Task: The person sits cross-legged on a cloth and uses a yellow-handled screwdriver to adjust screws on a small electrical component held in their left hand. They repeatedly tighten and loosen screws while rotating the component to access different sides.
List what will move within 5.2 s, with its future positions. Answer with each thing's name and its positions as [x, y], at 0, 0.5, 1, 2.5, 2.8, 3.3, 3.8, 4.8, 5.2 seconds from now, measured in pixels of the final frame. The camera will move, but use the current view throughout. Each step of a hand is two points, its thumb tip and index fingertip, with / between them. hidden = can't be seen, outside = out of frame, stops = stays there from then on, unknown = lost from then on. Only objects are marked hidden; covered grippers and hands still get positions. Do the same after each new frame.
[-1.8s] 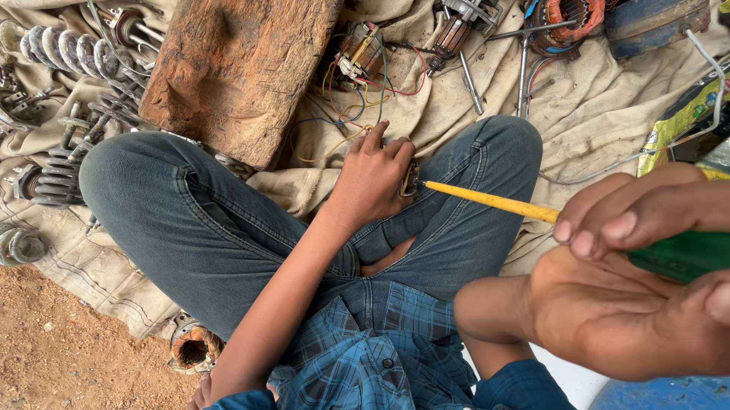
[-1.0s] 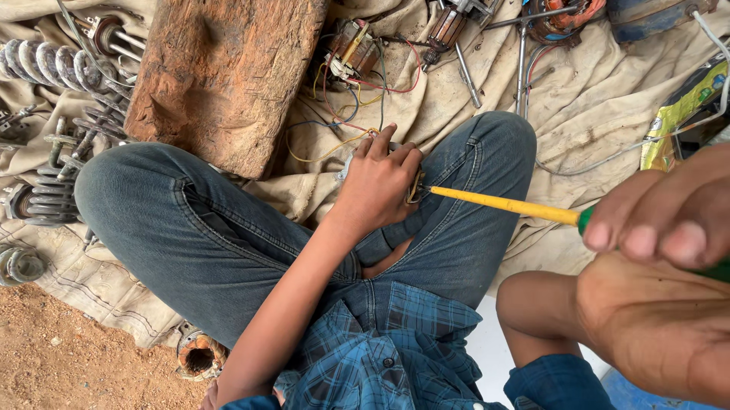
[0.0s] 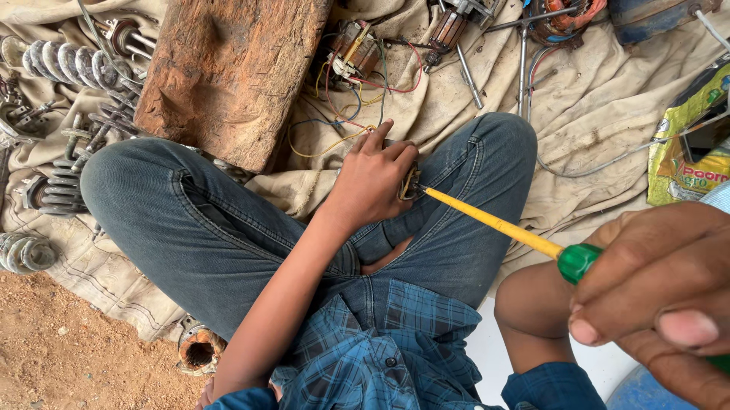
screwdriver with yellow shaft and green handle: [525, 237] [509, 260] [508, 280] [504, 274] [538, 262] [506, 260] [536, 305] [577, 256] [608, 132]
small metal electric motor with wires: [401, 180] [399, 188] [404, 198] [399, 204] [411, 200] [399, 196] [382, 194] [387, 178] [382, 172]
left hand: [402, 204]/[411, 152] [403, 210]/[410, 160] [405, 220]/[416, 171] [423, 234]/[428, 192] [438, 229]/[435, 188] [428, 224]/[424, 184] [434, 228]/[437, 214] [429, 221]/[430, 195] [424, 187]/[424, 167]
right hand: [638, 329]/[632, 321] [627, 346]/[602, 342] [621, 380]/[624, 364] [671, 356]/[635, 300] [700, 333]/[652, 272] [702, 344]/[634, 261] outside/[647, 279] outside/[696, 282] outside/[717, 139]

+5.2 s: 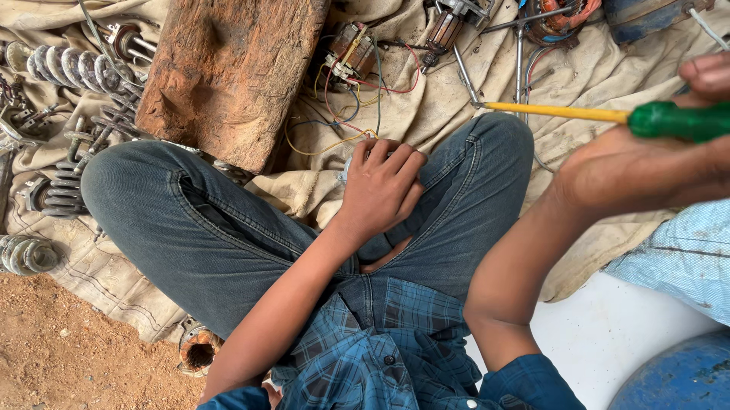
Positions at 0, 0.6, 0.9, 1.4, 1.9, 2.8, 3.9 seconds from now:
screwdriver with yellow shaft and green handle: [587, 114] [390, 107] stops
small metal electric motor with wires: [376, 167] [357, 143] [348, 148] [347, 159] [346, 158] [344, 157] [339, 160]
left hand: [418, 182]/[417, 162] [361, 128]/[356, 118] [348, 133]/[347, 125] [353, 147]/[352, 139] [354, 149]/[353, 140] [356, 148]/[352, 141] [277, 116]/[323, 107]
right hand: outside/[700, 128] [384, 157]/[393, 153] [369, 158]/[378, 156] [371, 168]/[379, 163] [370, 167]/[380, 164] [371, 168]/[385, 172] [328, 180]/[340, 144]

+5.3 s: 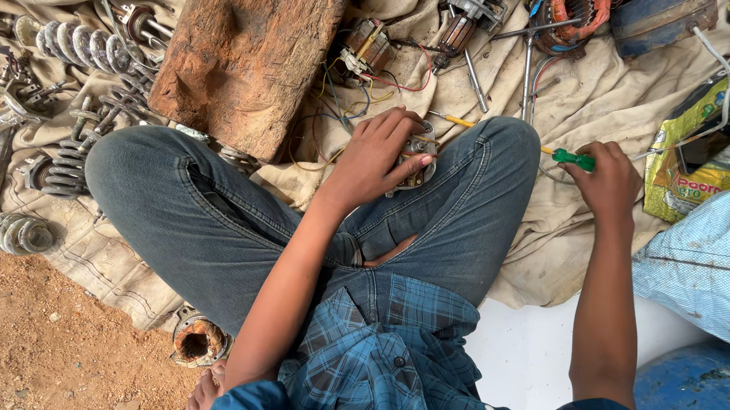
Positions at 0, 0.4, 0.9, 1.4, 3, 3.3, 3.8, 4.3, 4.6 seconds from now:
screwdriver with yellow shaft and green handle: [546, 150] [546, 171] [540, 168] [538, 143] [592, 190] [593, 156] [575, 161] [574, 163] [571, 167]
small metal electric motor with wires: [413, 159] [431, 162] [425, 157] [427, 164] [421, 96] [414, 102] [410, 113] [412, 119] [411, 122]
left hand: [430, 162]/[419, 126] [417, 204]/[432, 135] [424, 193]/[425, 133] [419, 197]/[424, 137] [410, 123]/[434, 69] [418, 144]/[429, 74] [419, 159]/[429, 94] [414, 160]/[430, 101] [412, 163]/[429, 103]
right hand: [565, 157]/[579, 145] [538, 161]/[550, 135] [535, 167]/[549, 146] [610, 127]/[624, 125] outside/[709, 255] outside/[688, 216] outside/[674, 208] outside/[670, 210] outside/[669, 211]

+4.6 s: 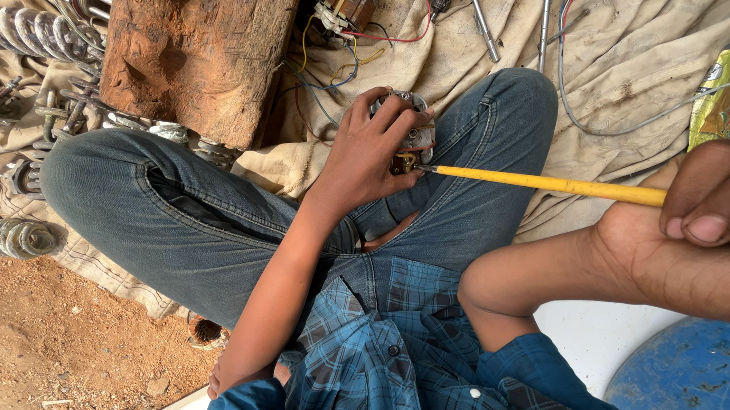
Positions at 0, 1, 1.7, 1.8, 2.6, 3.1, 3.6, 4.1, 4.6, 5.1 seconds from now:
screwdriver with yellow shaft and green handle: [591, 189] [562, 204] [594, 247] [615, 207] [618, 156] [624, 159] [592, 162] [560, 174] [587, 197] [610, 185]
small metal electric motor with wires: [407, 137] [371, 138] [373, 155] [386, 147] [394, 129] [398, 133] [366, 101] [361, 79] [377, 87] [389, 92]
left hand: [412, 178]/[426, 117] [389, 139]/[367, 98] [390, 163]/[382, 114] [396, 162]/[406, 135] [384, 169]/[421, 166] [377, 167]/[406, 90] [390, 107]/[375, 78] [383, 89]/[375, 53] [397, 103]/[395, 59] [408, 122]/[407, 62]
right hand: outside/[705, 245] outside/[725, 284] outside outside outside outside outside outside outside outside

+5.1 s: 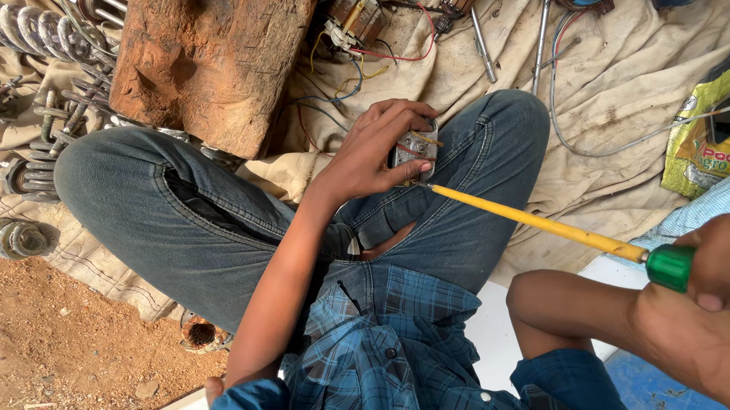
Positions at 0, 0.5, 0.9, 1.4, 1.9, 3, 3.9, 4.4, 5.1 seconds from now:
screwdriver with yellow shaft and green handle: [582, 237] [556, 229] [566, 234] [562, 280] [546, 246] [541, 256] [564, 311] [559, 249] [548, 255]
small metal electric motor with wires: [414, 149] [405, 148] [404, 161] [416, 170] [416, 173] [406, 181] [415, 172] [401, 160] [406, 153]
left hand: [429, 174]/[430, 127] [418, 168]/[420, 128] [418, 183]/[420, 142] [431, 188]/[434, 149] [430, 195]/[433, 154] [421, 199]/[422, 159] [427, 192]/[428, 152] [416, 182]/[414, 140] [420, 174]/[419, 132]
right hand: outside/[696, 335] [711, 336]/[673, 329] outside/[686, 267] outside/[680, 327] [698, 333]/[645, 319] [647, 352]/[613, 334] [695, 392]/[662, 374] [729, 336]/[670, 323] [712, 314]/[650, 288]

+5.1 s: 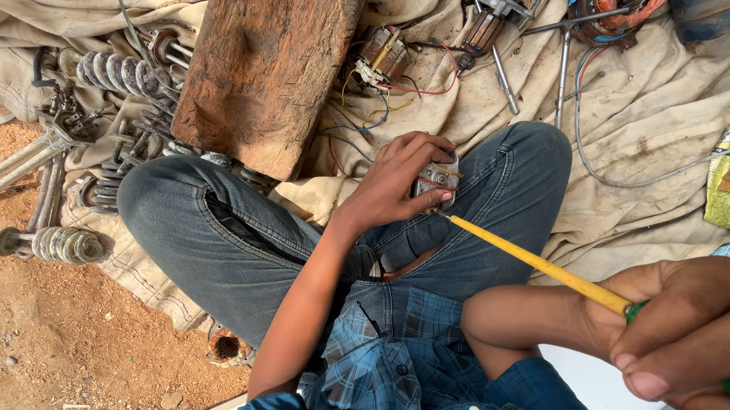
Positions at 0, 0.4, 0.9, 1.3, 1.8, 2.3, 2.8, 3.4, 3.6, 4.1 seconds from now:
screwdriver with yellow shaft and green handle: [579, 286] [590, 266] [588, 263] [601, 241] [602, 256] hidden hidden [628, 273] [629, 266] [603, 265]
small metal electric motor with wires: [435, 181] [437, 183] [436, 179] [436, 181] [440, 187] [441, 183] [445, 189] [441, 186] [437, 185] [435, 198]
left hand: [448, 201]/[448, 162] [449, 204]/[449, 164] [450, 201]/[449, 161] [452, 198]/[446, 161] [434, 232]/[448, 213] [436, 231]/[451, 210] [434, 240]/[454, 214] [416, 230]/[435, 212] [427, 226]/[437, 218] [448, 222]/[462, 189]
right hand: outside/[693, 326] outside/[692, 321] outside/[688, 311] outside/[686, 290] outside/[709, 299] unknown

